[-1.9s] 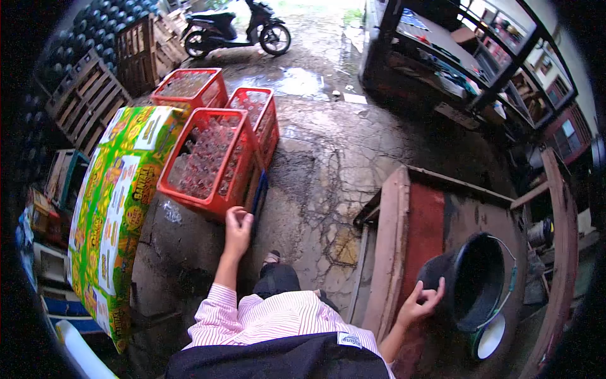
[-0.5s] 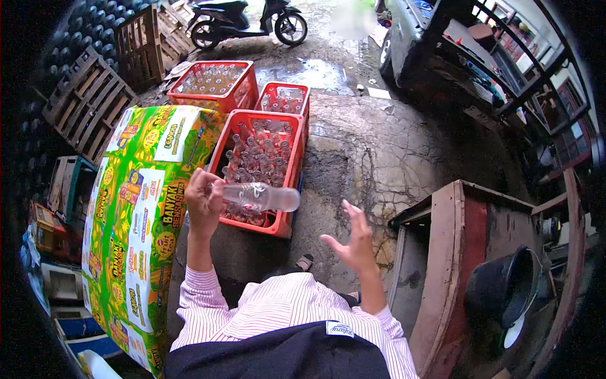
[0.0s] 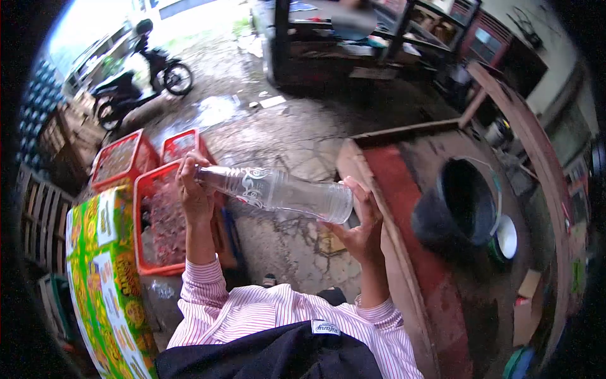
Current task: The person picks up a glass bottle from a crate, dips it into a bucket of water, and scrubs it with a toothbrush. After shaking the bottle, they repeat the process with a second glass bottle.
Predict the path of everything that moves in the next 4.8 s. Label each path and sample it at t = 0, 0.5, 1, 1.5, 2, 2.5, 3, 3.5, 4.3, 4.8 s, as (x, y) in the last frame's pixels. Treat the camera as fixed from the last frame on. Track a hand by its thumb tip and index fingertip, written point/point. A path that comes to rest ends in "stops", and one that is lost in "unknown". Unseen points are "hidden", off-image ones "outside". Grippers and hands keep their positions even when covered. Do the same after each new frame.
clear glass bottle with red logo: (276, 191) (452, 215) (476, 186) (459, 206) (477, 212) (441, 206) (445, 201) (442, 203) (470, 206) (470, 199)
green and white toothbrush: hidden (564, 210) (564, 210) (564, 210) (564, 210) (564, 210) (565, 209) (579, 240) (498, 223) (494, 215)
left hand: (183, 155)/(202, 161) (406, 178)/(406, 180) (470, 168)/(467, 159) (463, 200)/(467, 195) (479, 202)/(480, 203) (449, 198)/(442, 197) (441, 205)/(437, 202) (438, 206)/(437, 194) (459, 204)/(451, 207) (456, 201)/(453, 202)
right hand: (322, 218)/(347, 178) (469, 241)/(491, 217) (486, 269)/(495, 267) (477, 304)/(484, 301) (484, 323)/(491, 322) (566, 260)/(570, 258) (564, 220)/(565, 213) (576, 245)/(577, 245) (500, 241)/(497, 240) (490, 234)/(496, 221)

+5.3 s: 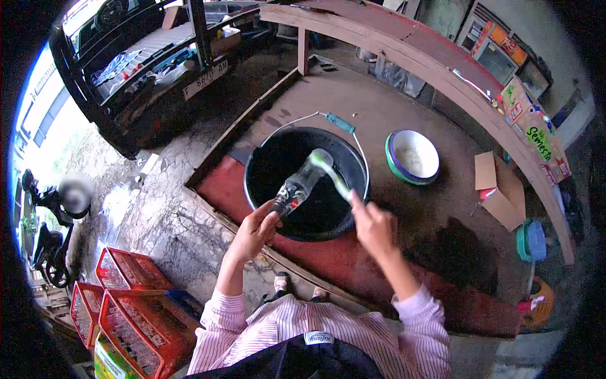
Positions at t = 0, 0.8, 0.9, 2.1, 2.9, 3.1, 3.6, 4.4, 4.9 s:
clear glass bottle with red logo: (300, 185) (309, 194) (307, 191) (299, 195) (295, 185) (301, 182) (287, 179) (294, 190) (282, 192)
green and white toothbrush: (341, 186) (359, 173) (363, 171) (359, 181) (354, 170) (326, 156) (288, 144) (388, 169) (354, 194)
left hand: (276, 211)/(277, 198) (286, 229)/(285, 200) (285, 228)/(283, 199) (263, 226)/(277, 226) (269, 220)/(282, 214) (305, 213)/(309, 210) (247, 191)/(223, 162) (296, 200)/(294, 174) (253, 196)/(244, 189)
right hand: (355, 209)/(352, 191) (373, 200)/(372, 182) (373, 202)/(373, 183) (369, 209)/(369, 189) (368, 192)/(357, 203) (314, 178)/(316, 183) (317, 198)/(309, 169) (386, 202)/(391, 211) (359, 215)/(362, 192)

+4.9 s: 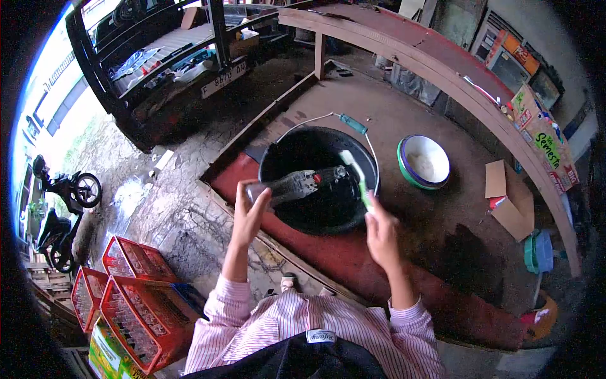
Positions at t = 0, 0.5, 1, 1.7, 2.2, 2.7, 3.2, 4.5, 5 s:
clear glass bottle with red logo: (295, 186) (282, 191) (286, 191) (290, 191) (291, 196) (292, 194) stops
green and white toothbrush: (364, 189) (342, 190) (332, 189) (351, 180) (328, 196) (344, 186) (338, 199) (352, 180) (356, 187)
left hand: (267, 188)/(259, 180) (258, 211)/(246, 200) (262, 211)/(251, 198) (273, 218)/(253, 203) (257, 210)/(258, 206) (251, 210)/(266, 207) (255, 215)/(268, 213) (265, 219)/(256, 207) (263, 217)/(261, 209)
right hand: (368, 211)/(372, 188) (352, 219)/(350, 195) (348, 220)/(340, 198) (361, 206)/(357, 186) (343, 224)/(338, 207) (353, 216)/(351, 194) (349, 223)/(343, 205) (352, 200)/(359, 182) (358, 206)/(366, 180)

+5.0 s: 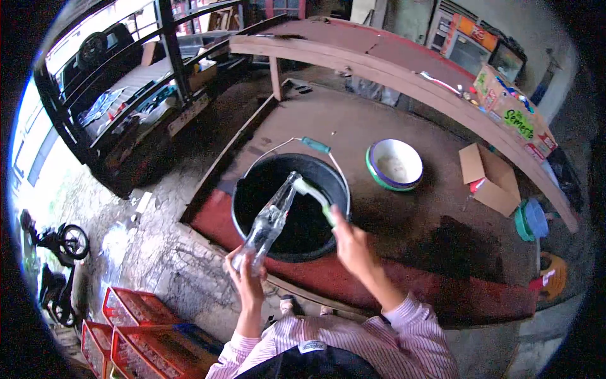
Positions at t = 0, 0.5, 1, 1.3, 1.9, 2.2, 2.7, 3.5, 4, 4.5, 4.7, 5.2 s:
green and white toothbrush: (327, 210) (284, 226) (291, 232) (324, 182) (319, 167) (310, 200) (319, 210) (314, 182) (314, 168) (300, 236) (310, 227) (328, 194)
left hand: (243, 254)/(240, 246) (242, 250)/(236, 242) (242, 250)/(238, 244) (233, 254)/(244, 249) (259, 257)/(241, 247) (242, 252)/(234, 245) (243, 252)/(237, 248) (240, 257)/(249, 253) (265, 262)/(250, 250) (257, 259)/(246, 249) (248, 257)/(244, 248) (240, 259)/(246, 251)
right hand: (332, 228)/(335, 202) (319, 243)/(299, 226) (328, 247)/(299, 234) (326, 198)/(330, 184) (300, 183)/(302, 184) (318, 218)/(317, 194) (321, 227)/(320, 205) (306, 196)/(310, 192) (310, 185)/(316, 177) (321, 249)/(313, 226) (323, 241)/(317, 217) (335, 210)/(336, 189)

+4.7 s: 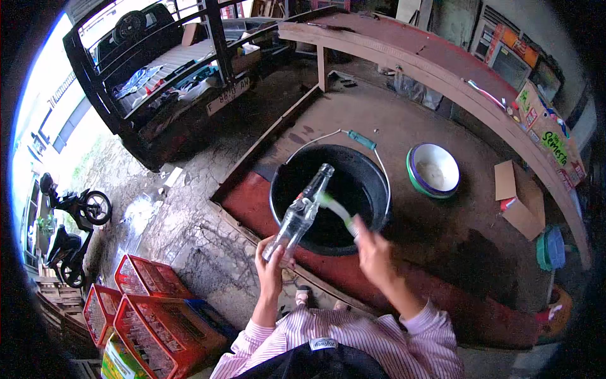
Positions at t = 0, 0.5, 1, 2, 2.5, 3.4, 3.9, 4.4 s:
clear glass bottle with red logo: (299, 214) (300, 218) (306, 220) (248, 222) (253, 223) (273, 201) (292, 195) (291, 198)
green and white toothbrush: (348, 222) (370, 191) (356, 167) (316, 180) (307, 184) (371, 164) (372, 163) (349, 169)
left hand: (280, 243)/(277, 234) (272, 244)/(278, 237) (294, 261)/(282, 236) (251, 245)/(233, 226) (249, 247)/(231, 224) (262, 221)/(253, 196) (272, 214)/(267, 187) (275, 217)/(270, 192)
right hand: (359, 237)/(357, 213) (374, 208)/(379, 186) (329, 178)/(342, 185) (352, 179)/(333, 172) (346, 176)/(325, 177) (392, 161)/(388, 156) (393, 161)/(387, 153) (378, 168)/(374, 164)

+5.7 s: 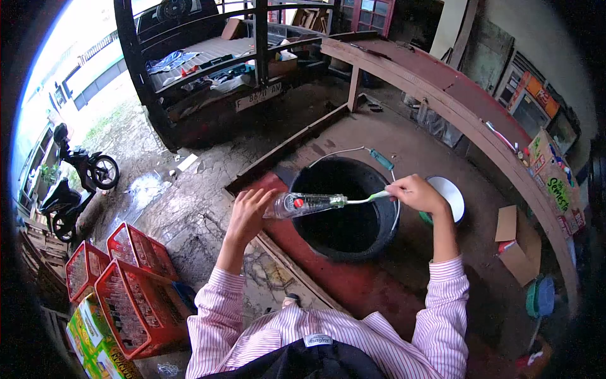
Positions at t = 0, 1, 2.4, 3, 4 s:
clear glass bottle with red logo: (297, 204) (275, 204) (302, 196) (300, 200) (311, 207)
green and white toothbrush: (375, 196) (380, 198) (374, 195) (376, 195) (354, 209)
left hand: (274, 214)/(276, 189) (257, 219)/(257, 193) (281, 207)/(281, 180) (280, 214)/(282, 187) (279, 212)/(286, 186)
right hand: (386, 188)/(388, 194) (389, 195)/(390, 194) (395, 200)/(389, 193) (398, 197)/(394, 194) (371, 207)/(374, 216)

